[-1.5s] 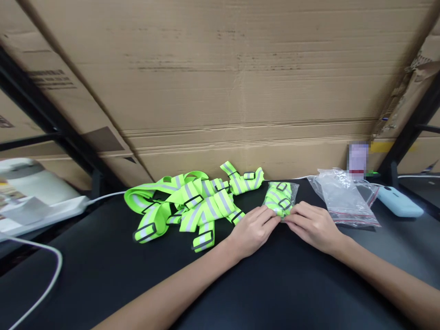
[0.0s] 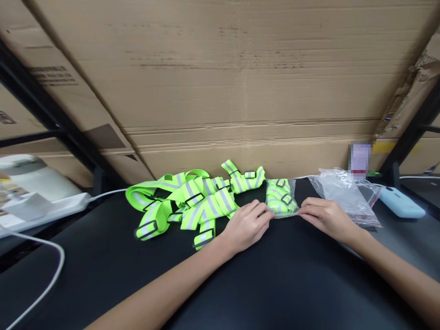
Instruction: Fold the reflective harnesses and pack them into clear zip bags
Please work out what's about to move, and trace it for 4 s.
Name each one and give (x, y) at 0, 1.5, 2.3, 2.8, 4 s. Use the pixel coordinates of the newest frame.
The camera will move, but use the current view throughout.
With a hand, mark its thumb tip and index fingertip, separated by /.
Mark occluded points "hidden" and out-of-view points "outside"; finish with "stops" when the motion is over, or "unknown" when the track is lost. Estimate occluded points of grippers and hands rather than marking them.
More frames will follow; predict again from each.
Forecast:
left hand: (269, 216)/(272, 217) (277, 221)/(278, 222) (280, 226)/(281, 226) (278, 222)/(279, 222) (280, 221)/(280, 223)
right hand: (302, 213)/(298, 216) (294, 219)/(289, 221) (290, 224)/(286, 227) (293, 220)/(290, 223) (293, 224)/(287, 223)

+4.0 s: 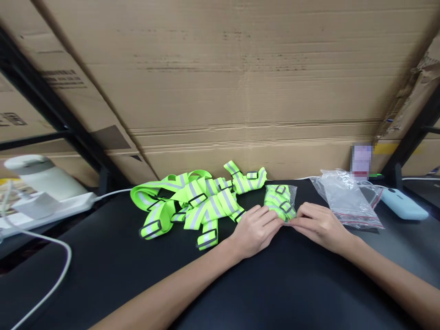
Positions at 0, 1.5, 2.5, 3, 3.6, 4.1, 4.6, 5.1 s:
clear zip bag with folded green harness: (280, 203) (285, 199) (288, 193) (297, 193) (301, 187) stops
empty clear zip bag: (344, 194) (344, 194) (344, 194) (344, 194) (344, 194) (340, 186) (332, 180) (290, 198)
left hand: (282, 222)/(282, 223) (273, 218)/(281, 220) (275, 220)/(283, 205) (275, 221)/(282, 215) (274, 220)/(280, 218) unknown
right hand: (294, 224)/(288, 224) (297, 219)/(292, 219) (291, 224)/(283, 204) (295, 212)/(290, 197) (299, 204)/(298, 188) (324, 194)/(329, 184) (336, 188)/(328, 177) (308, 209)/(290, 206)

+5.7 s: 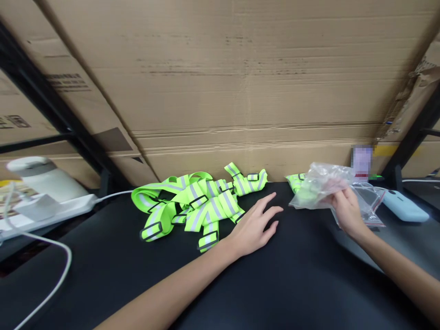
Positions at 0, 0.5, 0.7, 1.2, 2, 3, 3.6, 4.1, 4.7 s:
empty clear zip bag: (322, 185) (338, 193) (346, 197) stops
neon green reflective harness: (211, 213) (211, 213) (211, 213) (222, 217) (244, 217) (266, 214) (266, 223) (266, 225) (270, 228)
left hand: (276, 222)/(283, 211) (278, 224)/(281, 223) (262, 209)/(260, 214) (243, 219)/(253, 203) (238, 229)/(241, 206) (261, 215)/(257, 209) (241, 195)/(239, 233) (238, 196)/(249, 232) (270, 237)/(257, 205)
right hand: (330, 184)/(325, 182) (347, 186)/(350, 175) (340, 183)/(340, 175) (251, 233)/(247, 210) (280, 224)/(263, 208) (292, 189)/(281, 196) (287, 194)/(288, 191) (281, 211)/(276, 202) (287, 201)/(280, 190)

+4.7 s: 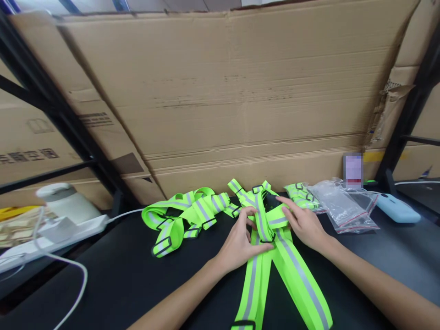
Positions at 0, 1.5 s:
neon green reflective harness: (269, 235) (269, 216)
left hand: (271, 244)/(258, 214) (216, 191)/(219, 199)
right hand: (284, 209)/(278, 199) (309, 191)/(306, 187)

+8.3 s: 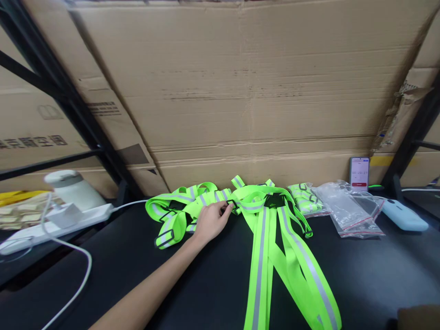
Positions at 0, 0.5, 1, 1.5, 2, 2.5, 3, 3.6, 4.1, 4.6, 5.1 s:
neon green reflective harness: (271, 220) (271, 220) (272, 219) (266, 218) (267, 222) (268, 222) (269, 222) (266, 228) (269, 229) (266, 221) (272, 203)
left hand: (233, 204)/(228, 215) (233, 205)/(231, 207) (243, 217)/(243, 203) (235, 205)/(230, 195) (243, 208)/(237, 211) (245, 209)/(238, 216) (244, 208)/(236, 214) (232, 206)/(231, 204) (233, 206)/(231, 204) (241, 206)/(235, 195) (260, 226)/(253, 201)

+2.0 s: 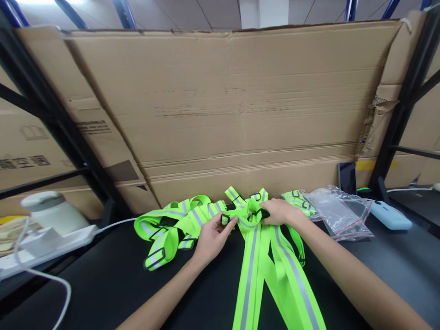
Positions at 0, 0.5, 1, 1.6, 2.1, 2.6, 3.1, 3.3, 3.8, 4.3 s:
neon green reflective harness: (262, 232) (263, 232) (264, 232) (262, 239) (265, 240) (260, 232) (267, 213) (273, 215) (277, 211) (281, 209)
left hand: (238, 219)/(231, 224) (239, 221)/(233, 229) (239, 220)/(231, 226) (227, 219)/(225, 216) (227, 219)/(225, 217) (235, 218)/(229, 208) (255, 238)/(247, 212) (260, 261)/(265, 244) (255, 269)/(255, 260) (245, 244)/(248, 230)
right hand: (263, 227)/(257, 214) (334, 168)/(340, 165) (326, 173)/(328, 171) (247, 234)/(240, 203) (262, 241)/(249, 219) (262, 209)/(250, 202) (276, 186)/(269, 175) (284, 187)/(276, 177) (294, 186)/(287, 182) (303, 185)/(295, 178)

